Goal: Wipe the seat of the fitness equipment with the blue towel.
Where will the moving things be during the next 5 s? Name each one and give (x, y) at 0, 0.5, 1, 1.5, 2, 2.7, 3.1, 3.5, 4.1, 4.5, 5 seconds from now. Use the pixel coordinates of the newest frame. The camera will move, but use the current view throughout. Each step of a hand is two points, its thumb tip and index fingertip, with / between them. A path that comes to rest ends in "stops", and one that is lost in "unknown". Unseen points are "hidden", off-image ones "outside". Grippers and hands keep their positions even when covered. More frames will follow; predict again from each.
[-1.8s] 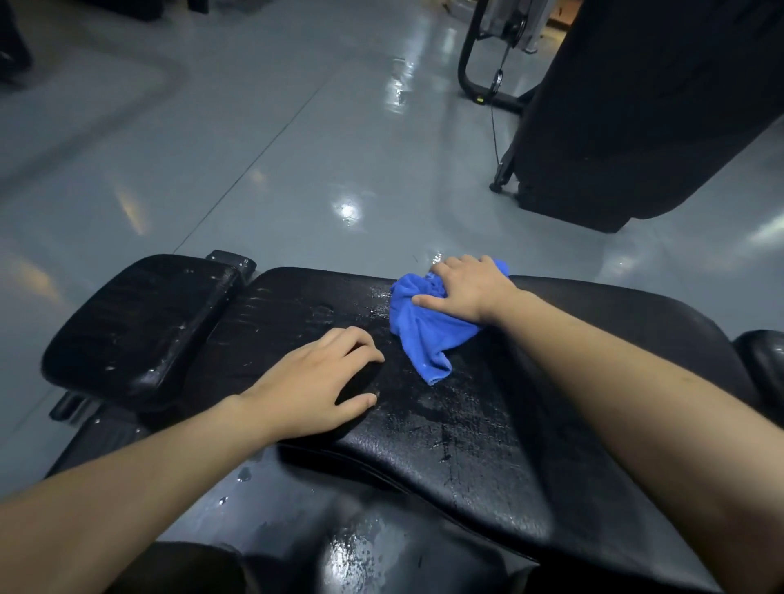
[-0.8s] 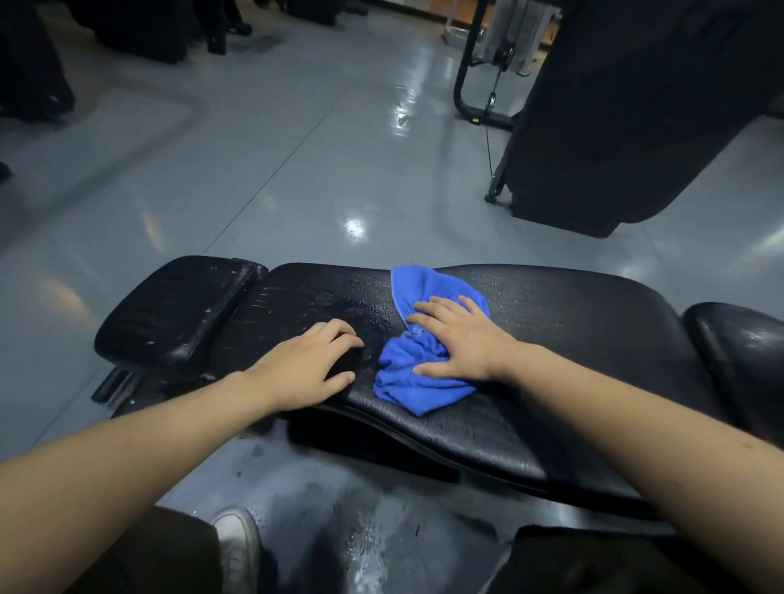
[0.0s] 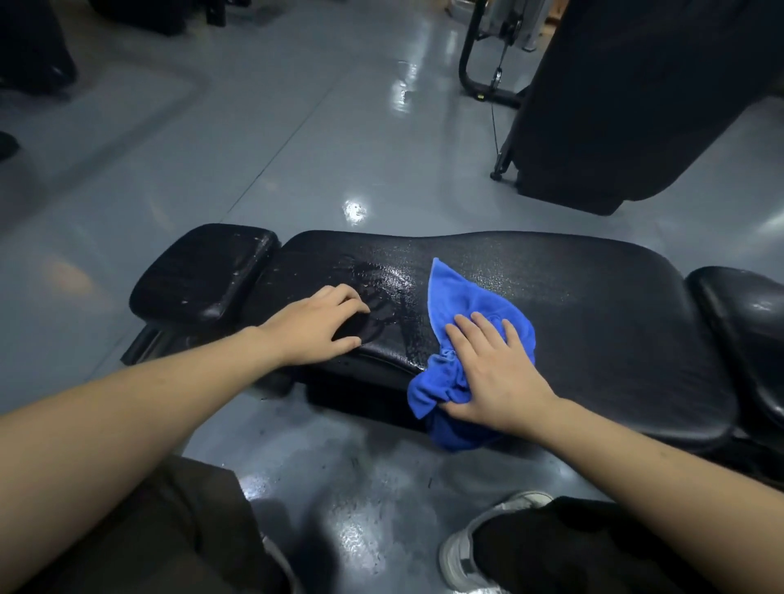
blue towel: (466, 353) (375, 328) (409, 333) (379, 325) (366, 319) (379, 318) (370, 298) (420, 288) (383, 279) (331, 273) (316, 272)
left hand: (362, 336)/(369, 305) (300, 339)/(309, 307) (310, 342)/(312, 308) (307, 339)/(310, 305) (309, 342)/(312, 307) (301, 341)/(310, 306) (301, 340)/(310, 304) (303, 341)/(313, 305) (296, 318)/(301, 286) (285, 324)/(291, 288) (276, 324)/(284, 292)
right hand: (441, 404)/(458, 337) (346, 365)/(357, 295) (398, 381)/(401, 320) (344, 361)/(367, 301) (356, 365)/(358, 305) (341, 350)/(367, 286) (341, 293)/(359, 250) (406, 284)/(414, 240) (359, 261)/(377, 231) (304, 257)/(322, 227) (298, 261)/(309, 231)

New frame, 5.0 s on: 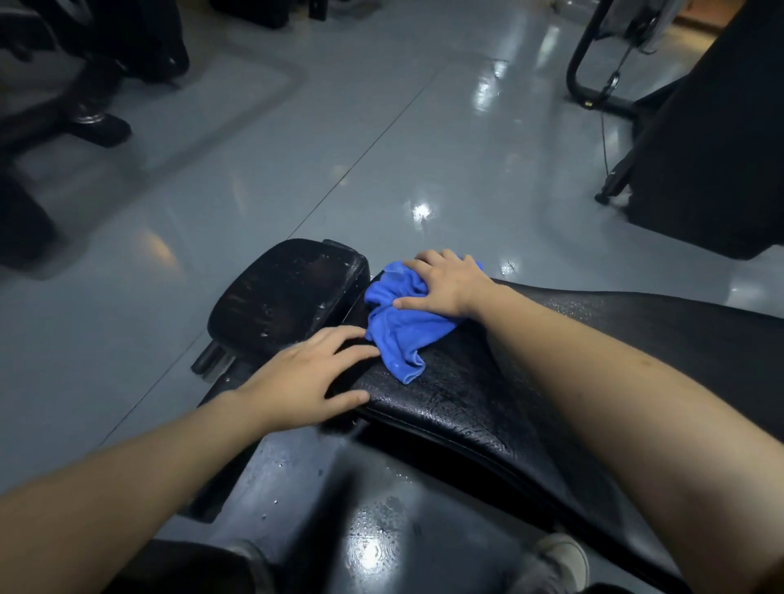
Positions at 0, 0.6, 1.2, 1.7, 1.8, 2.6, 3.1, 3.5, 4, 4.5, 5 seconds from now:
blue towel: (410, 316) (471, 355) (452, 357) (439, 375) (438, 374) (452, 379) (367, 370) (364, 373) (433, 348) (414, 314) (385, 360)
left hand: (368, 391)/(378, 346) (520, 373)/(510, 295) (508, 358)/(509, 310) (461, 477)/(483, 364) (451, 477)/(479, 360) (470, 462)/(494, 380) (382, 418)/(390, 338) (388, 398)/(387, 326) (487, 342)/(480, 283) (440, 280)/(437, 257) (403, 344)/(395, 304)
right hand: (394, 303)/(407, 264) (533, 346)/(533, 288) (522, 364)/(523, 309) (516, 361)/(522, 310) (516, 361)/(522, 310) (528, 362)/(520, 311) (457, 358)/(447, 309) (458, 358)/(450, 310) (499, 335)/(499, 293) stops

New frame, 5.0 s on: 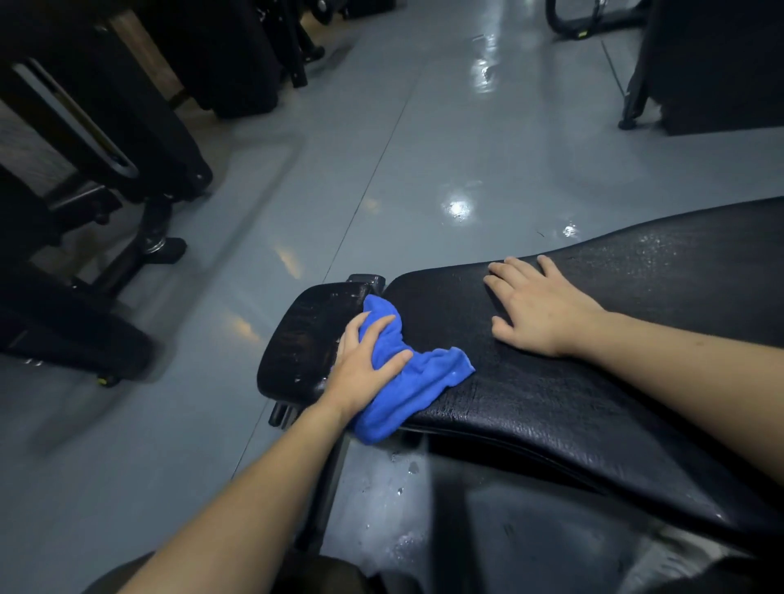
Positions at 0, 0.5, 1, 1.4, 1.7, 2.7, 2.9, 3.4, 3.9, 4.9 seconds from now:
blue towel: (397, 374) (395, 369) (424, 349) (455, 376) (500, 374) (429, 354) (414, 360) (504, 356) (675, 330) (522, 366)
left hand: (405, 354)/(395, 319) (413, 335)/(402, 304) (460, 331)/(449, 292) (508, 401)/(499, 343) (560, 360)/(550, 307) (449, 327)/(443, 293) (428, 332)/(422, 300) (562, 346)/(550, 299) (746, 306)/(739, 251) (541, 350)/(529, 294)
right hand: (491, 318)/(491, 277) (493, 318)/(491, 276) (517, 301)/(506, 264) (606, 306)/(591, 265) (631, 318)/(628, 268) (638, 307)/(638, 264) (637, 309)/(640, 267) (687, 283)/(686, 250) (765, 278)/(750, 246) (548, 329)/(535, 292)

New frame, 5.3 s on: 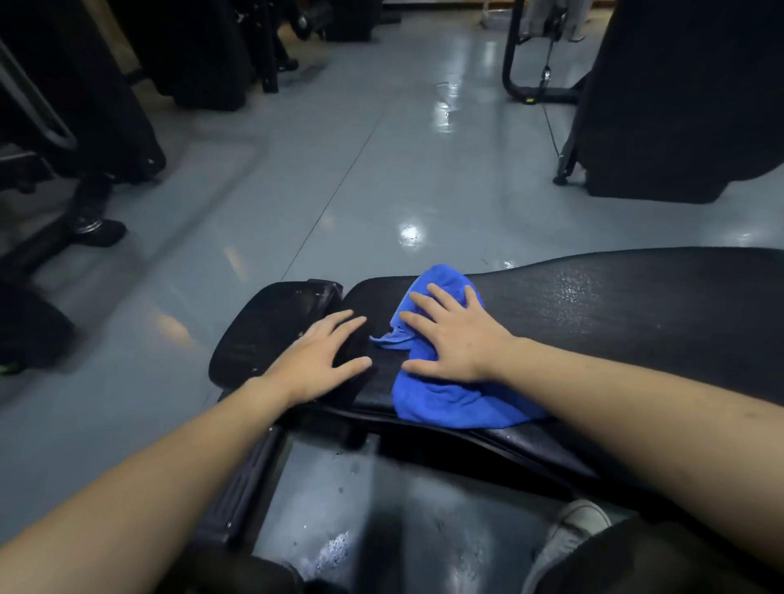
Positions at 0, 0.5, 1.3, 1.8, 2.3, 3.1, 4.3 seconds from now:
blue towel: (451, 355) (477, 362) (595, 370) (467, 342) (377, 343) (372, 348) (235, 312)
left hand: (367, 360)/(362, 317) (370, 363)/(364, 325) (369, 364)/(367, 327) (357, 369)/(359, 328) (346, 382)/(328, 313) (350, 384)/(352, 294) (220, 329)/(228, 284)
right hand: (405, 363)/(404, 312) (446, 381)/(442, 340) (540, 358)/(544, 308) (419, 328)/(425, 292) (334, 349)/(341, 312) (384, 395)/(385, 305) (244, 331)/(227, 281)

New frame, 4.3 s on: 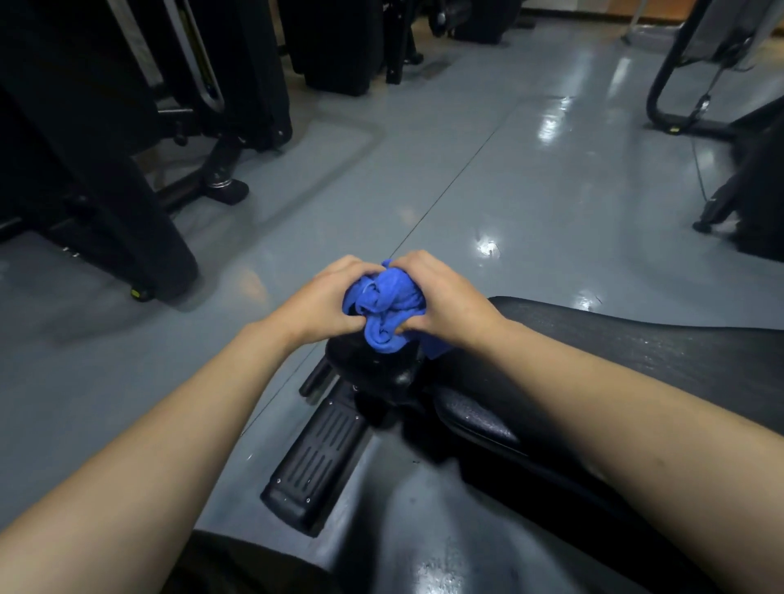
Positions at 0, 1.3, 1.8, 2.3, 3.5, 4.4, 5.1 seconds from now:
blue towel: (388, 306) (402, 338) (429, 305) (422, 308) (408, 329) (431, 313) (394, 322)
left hand: (373, 320)/(385, 276) (436, 349)/(444, 307) (456, 311)/(465, 287) (453, 326)/(454, 294) (449, 331)/(454, 299) (464, 292)/(461, 286) (400, 297)/(390, 279)
right hand: (394, 328)/(389, 273) (476, 365)/(481, 319) stops

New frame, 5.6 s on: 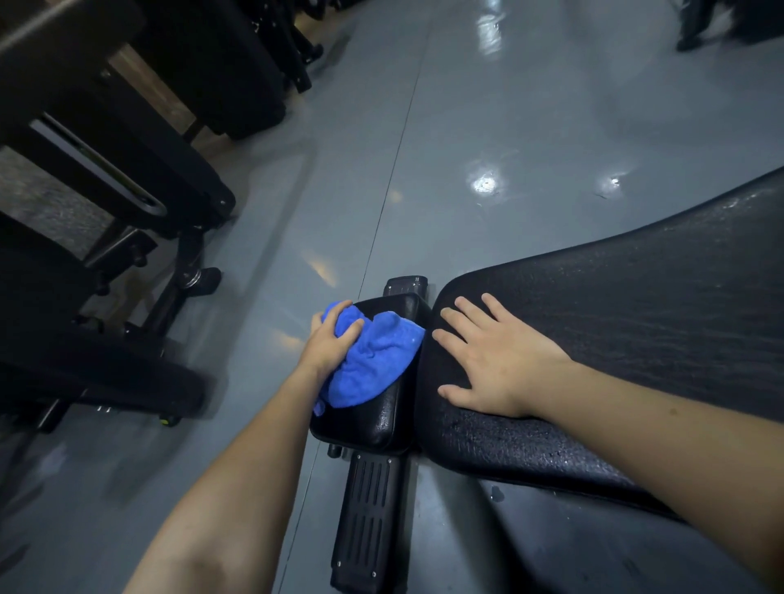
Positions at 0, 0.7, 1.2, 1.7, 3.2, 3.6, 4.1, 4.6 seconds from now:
blue towel: (368, 355) (378, 344) (368, 393) (359, 396) (333, 399) (343, 404) (349, 403) (354, 406)
left hand: (358, 322)/(352, 303) (411, 339)/(421, 312) (405, 440)/(408, 383) (380, 455)/(381, 381) (349, 449)/(348, 371) (378, 453)/(362, 365) (390, 448)/(366, 361) (402, 398)/(367, 344)

